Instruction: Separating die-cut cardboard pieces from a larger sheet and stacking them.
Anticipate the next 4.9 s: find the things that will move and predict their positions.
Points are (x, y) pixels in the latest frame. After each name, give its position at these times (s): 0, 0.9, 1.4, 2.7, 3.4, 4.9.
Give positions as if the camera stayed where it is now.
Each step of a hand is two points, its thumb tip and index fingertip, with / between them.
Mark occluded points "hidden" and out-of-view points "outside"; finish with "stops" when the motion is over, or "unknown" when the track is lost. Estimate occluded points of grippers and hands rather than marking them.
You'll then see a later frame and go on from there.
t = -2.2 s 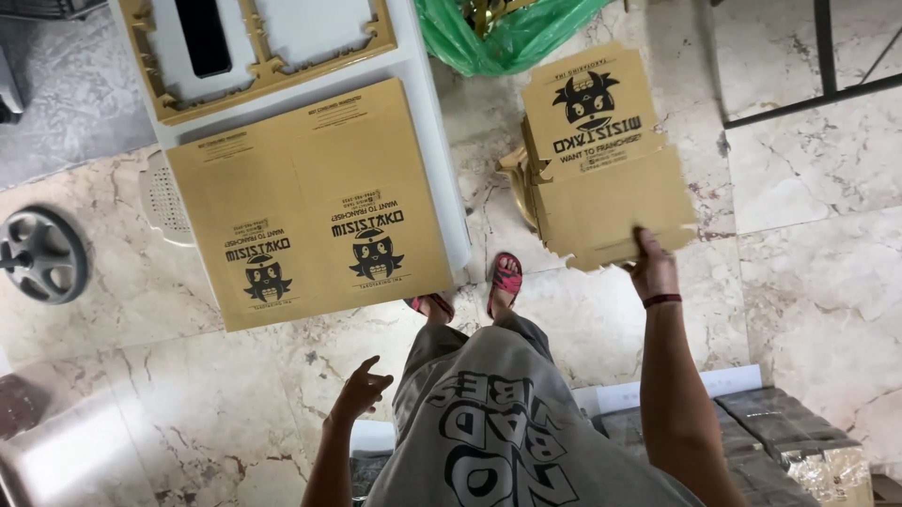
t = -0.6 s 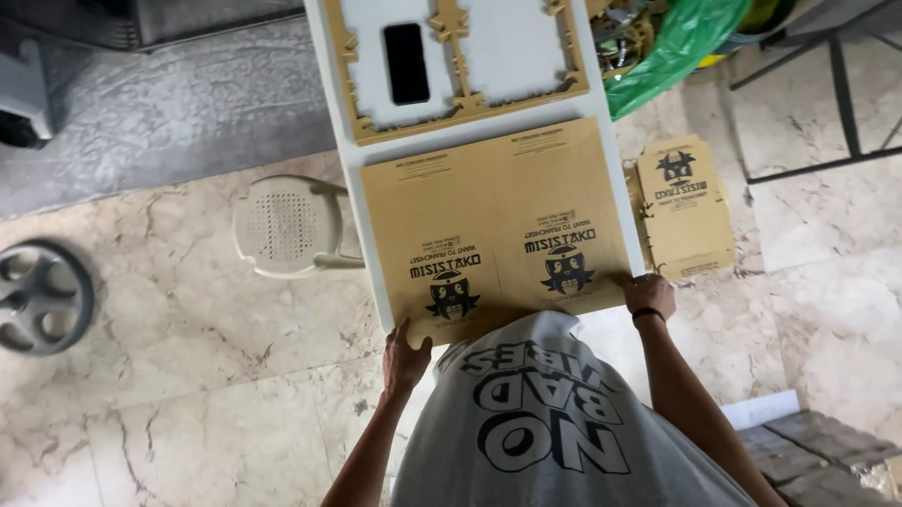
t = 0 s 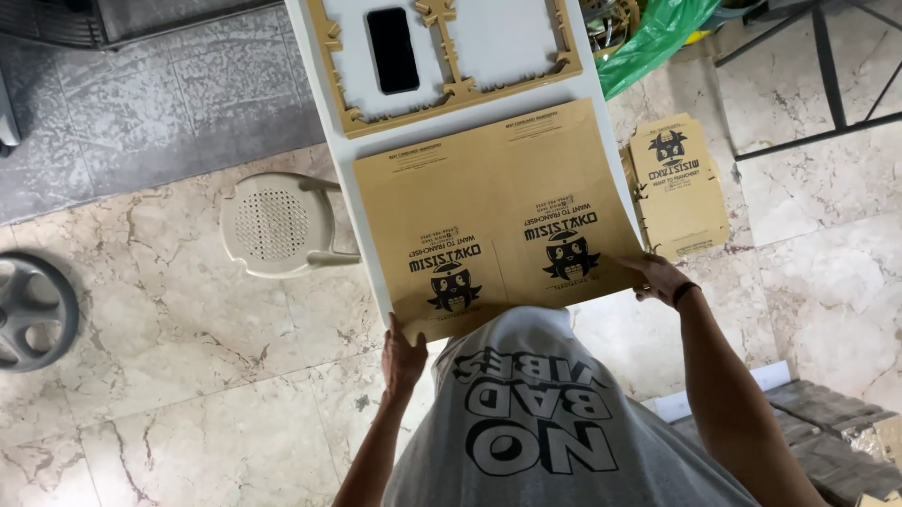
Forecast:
large cardboard sheet with two logos: (496, 220) (501, 244) (505, 245) (507, 235) (513, 236) (505, 241)
left hand: (425, 333)/(394, 309) (414, 361)/(399, 355) (608, 301)/(610, 248) (599, 309)/(607, 254) (608, 305)/(613, 254) (595, 225)/(590, 175)
right hand: (619, 256)/(634, 255) (621, 286)/(618, 286) (624, 309)/(626, 309) (628, 303)/(626, 319) (654, 287)/(644, 299) (624, 214)/(626, 237)

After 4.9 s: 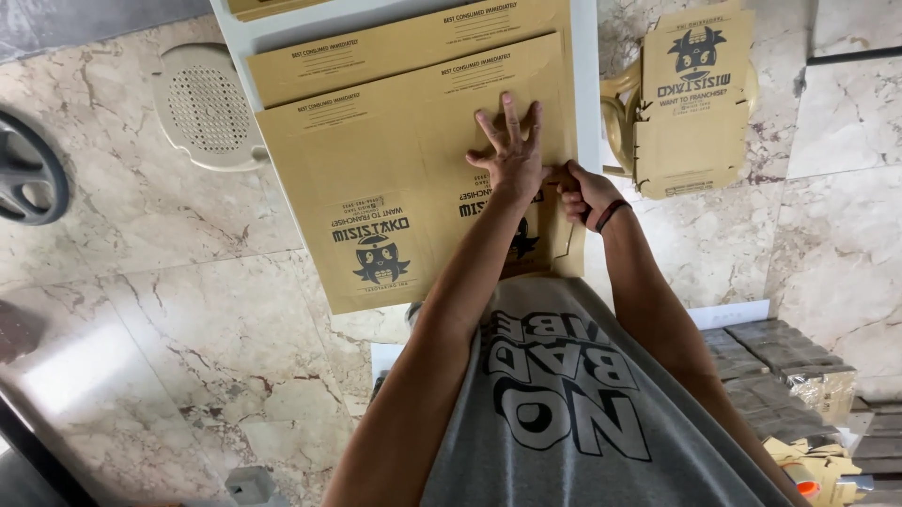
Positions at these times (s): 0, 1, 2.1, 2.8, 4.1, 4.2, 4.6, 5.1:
large cardboard sheet with two logos: (430, 175) (425, 186) (430, 184) (433, 187) (433, 202) (434, 203) (402, 218) (431, 212)
left hand: (536, 168)/(537, 103) (521, 161)/(533, 108) (533, 169)/(539, 117) (409, 273)/(414, 223) (377, 286)/(387, 238) (371, 273)/(389, 238) (340, 279)/(306, 245) (334, 259)/(344, 273)
right hand: (569, 159)/(562, 191) (565, 126)/(571, 162) (565, 227)/(583, 248) (430, 287)/(439, 290) (351, 308)/(363, 297) (348, 313)/(360, 296) (328, 327)/(357, 316) (329, 272)/(363, 259)

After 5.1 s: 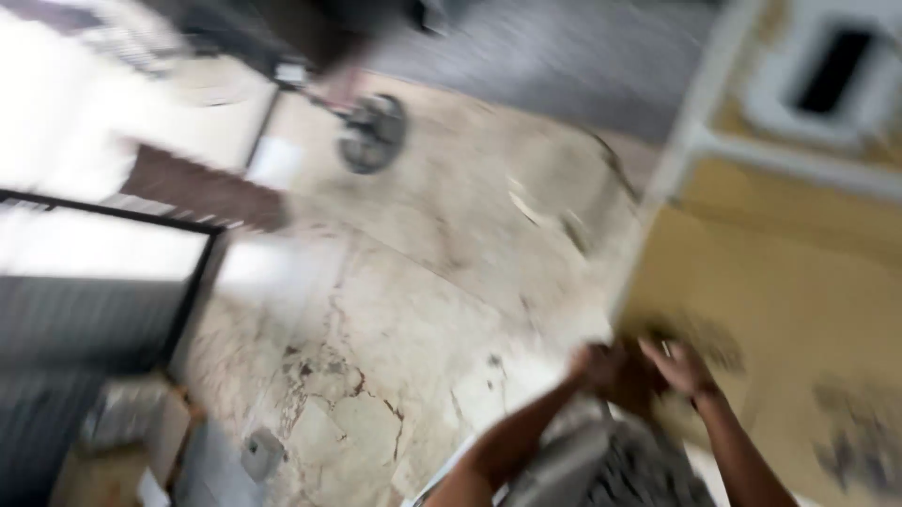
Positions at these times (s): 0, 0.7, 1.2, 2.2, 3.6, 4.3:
large cardboard sheet with two logos: (782, 359) (800, 348) (787, 321) (793, 301) (810, 329) (798, 331)
left hand: (615, 329)/(604, 347) (622, 312)/(615, 332) (624, 295)/(636, 318) (658, 218)/(674, 249) (746, 331)/(748, 266) (740, 329)/(747, 265)
right hand: (635, 336)/(654, 349) (624, 332)/(631, 326) (641, 290)/(672, 324) (671, 293)/(671, 300) (786, 335)/(782, 369) (807, 365)/(782, 375)

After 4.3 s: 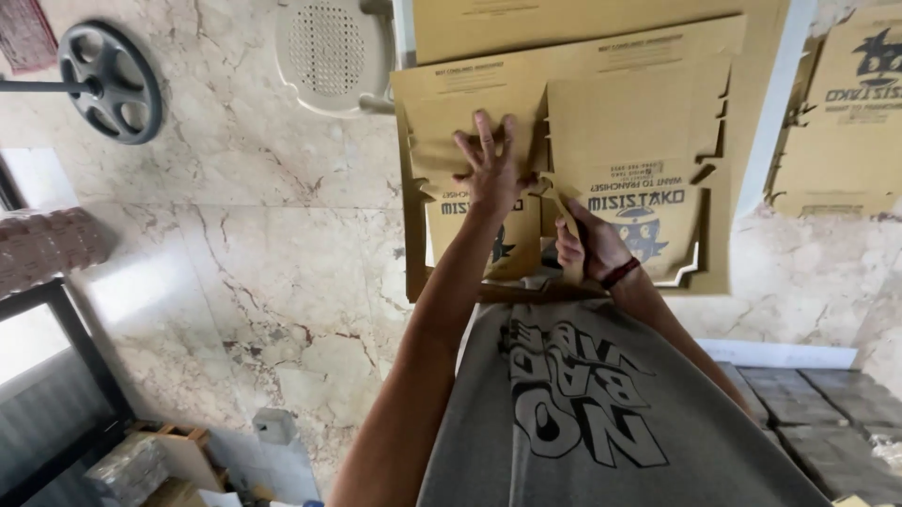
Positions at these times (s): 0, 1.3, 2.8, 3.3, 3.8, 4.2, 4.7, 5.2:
large cardboard sheet with two logos: (561, 169) (557, 168) (558, 160) (559, 176) (557, 168) (545, 203) (641, 248) (639, 106)
left hand: (527, 182)/(504, 119) (552, 193)/(568, 213) (536, 180)/(549, 183) (535, 178)/(553, 190) (528, 143)/(525, 111) (557, 116)/(562, 65) (576, 257)/(610, 217) (499, 219)/(491, 223)
right hand: (572, 203)/(555, 225) (562, 184)/(588, 210) (554, 157)/(581, 187) (556, 161)/(578, 193) (599, 282)/(588, 312) (551, 289)/(545, 268) (632, 314)/(619, 282) outside

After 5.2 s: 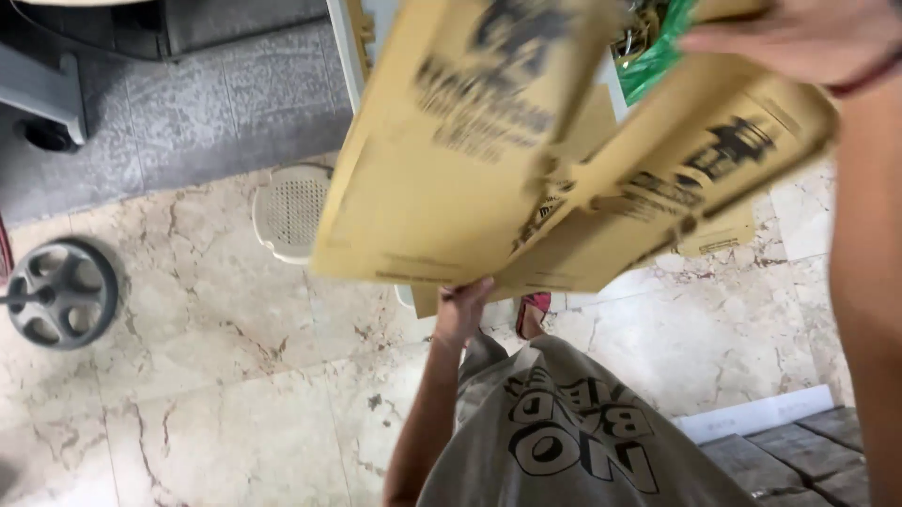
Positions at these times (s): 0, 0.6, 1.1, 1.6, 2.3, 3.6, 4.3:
large cardboard sheet with two logos: (564, 148) (516, 223) (517, 215) (512, 215) (510, 210) (511, 210) (518, 203)
left hand: (485, 280)/(478, 288) (534, 316)/(529, 312) (433, 335)/(409, 324) (563, 265)/(546, 233) (640, 260)/(618, 208) (622, 274)/(625, 222) (613, 269)/(622, 229)
right hand: (681, 41)/(668, 14) (644, 268)/(655, 277) (641, 275)/(642, 277) (649, 280)/(644, 289) (644, 279)/(652, 285) (644, 276)/(647, 289) (657, 271)/(647, 292)

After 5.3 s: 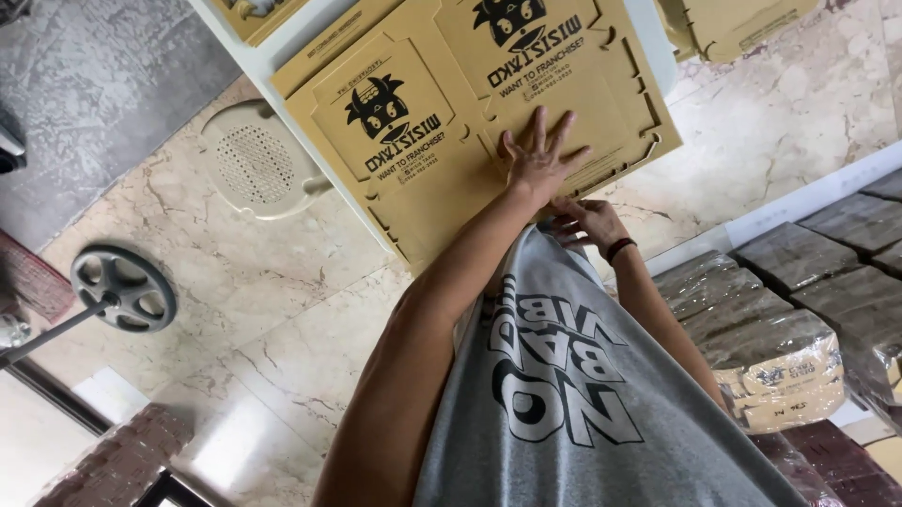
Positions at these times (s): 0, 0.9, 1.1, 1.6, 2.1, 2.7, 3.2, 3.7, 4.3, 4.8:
large cardboard sheet with two logos: (479, 106) (494, 111) (497, 113) (493, 125) (479, 109) (515, 86) (519, 96) (496, 97) (477, 96) (492, 115)
left hand: (539, 169)/(588, 149) (520, 165)/(588, 145) (518, 165)/(588, 140) (530, 163)/(589, 147) (599, 202)/(602, 165) (694, 166)/(681, 160) (682, 156)/(663, 148) (658, 172)/(641, 149) (658, 170)/(636, 172) (649, 227)/(593, 241)
right hand: (551, 204)/(557, 219) (532, 203)/(543, 217) (531, 202)/(534, 217) (522, 210)/(523, 235) (651, 143)/(648, 154) (727, 102)/(683, 119) (709, 80)/(665, 110) (694, 93)/(680, 112) (709, 102)/(678, 125) (627, 125)/(628, 143)

